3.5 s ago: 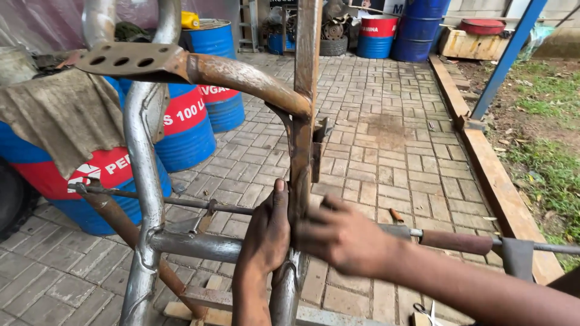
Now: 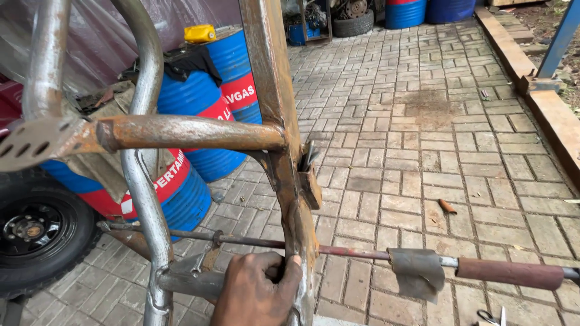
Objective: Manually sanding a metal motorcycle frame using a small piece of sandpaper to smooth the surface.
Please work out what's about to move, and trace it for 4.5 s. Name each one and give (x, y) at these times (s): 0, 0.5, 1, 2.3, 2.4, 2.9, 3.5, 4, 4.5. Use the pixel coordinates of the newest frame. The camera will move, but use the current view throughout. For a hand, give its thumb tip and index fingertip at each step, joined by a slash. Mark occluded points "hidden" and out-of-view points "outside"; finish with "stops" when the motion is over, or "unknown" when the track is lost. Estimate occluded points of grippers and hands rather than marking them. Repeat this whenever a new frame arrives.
small reddish-brown sandpaper piece: hidden hidden (360, 313) outside (308, 323) outside outside stops
left hand: (294, 264)/(282, 285) (290, 273)/(287, 281) (274, 240)/(274, 274) (286, 234)/(286, 263) (289, 237)/(290, 265) (283, 247)/(289, 277) (294, 244)/(292, 267) (289, 245)/(292, 284) (287, 241)/(287, 265)

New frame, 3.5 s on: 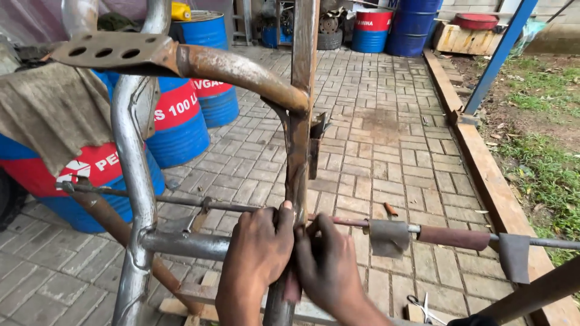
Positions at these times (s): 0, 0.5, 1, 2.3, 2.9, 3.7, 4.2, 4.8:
small reddish-brown sandpaper piece: (293, 284) (292, 286) (291, 283) (313, 228) (312, 229) hidden hidden hidden
left hand: (287, 207)/(280, 232) (285, 205)/(281, 242) (282, 203)/(275, 229) (282, 202)/(280, 241) (283, 206)/(282, 246) (281, 201)/(277, 240) (281, 202)/(282, 244) (284, 204)/(277, 237)
right hand: (299, 234)/(305, 243) (301, 236)/(307, 248) (299, 234)/(306, 245) (314, 237)/(317, 239) (321, 238)/(310, 231) (303, 227)/(299, 224) (302, 231)/(299, 234) (303, 249)/(306, 256)

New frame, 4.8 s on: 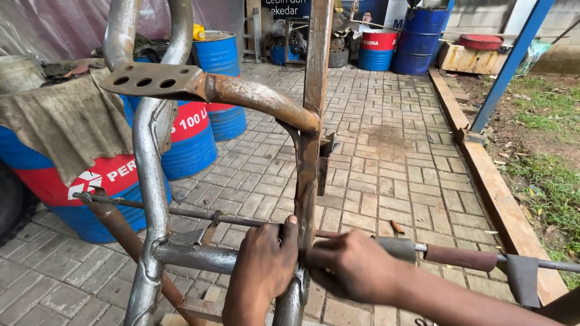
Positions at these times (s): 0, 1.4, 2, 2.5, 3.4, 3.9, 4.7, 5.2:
small reddish-brown sandpaper piece: hidden hidden (326, 216) hidden hidden hidden hidden (320, 233)
left hand: (294, 218)/(285, 251) (295, 218)/(284, 257) (294, 218)/(283, 252) (293, 217)/(286, 257) (295, 218)/(279, 250) (294, 216)/(279, 246) (293, 219)/(281, 260) (304, 252)/(295, 266)
right hand: (312, 265)/(316, 271) (313, 268)/(314, 271) (312, 239)/(300, 232) (313, 257)/(308, 256) (308, 245)/(298, 235) (309, 264)/(293, 253) (332, 222)/(327, 213) (320, 239)/(320, 243)

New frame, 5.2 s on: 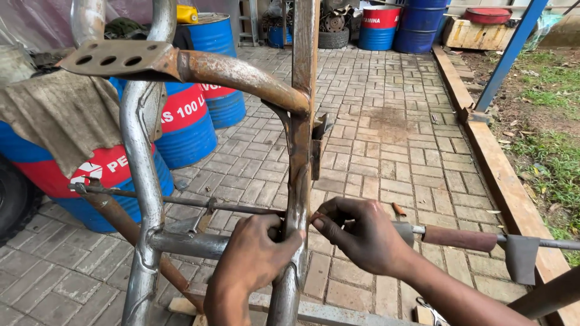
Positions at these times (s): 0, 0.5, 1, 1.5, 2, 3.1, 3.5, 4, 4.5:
small reddish-brown sandpaper piece: (315, 217) (310, 229) hidden hidden hidden (311, 266) hidden hidden hidden
left hand: (300, 237)/(291, 251) (291, 242)/(284, 241) (288, 201)/(275, 246) (289, 202)/(279, 244) (289, 204)/(276, 240) (290, 206)/(280, 245) (289, 204)/(279, 248) (289, 205)/(277, 246) (291, 205)/(277, 243)
right hand: (316, 223)/(316, 227) (319, 237)/(312, 232) (309, 221)/(308, 229) (303, 245)/(299, 239) (303, 247)/(300, 249) (306, 278)/(306, 278) (301, 277)/(298, 281) (297, 268)/(288, 276) (301, 269)/(290, 265)

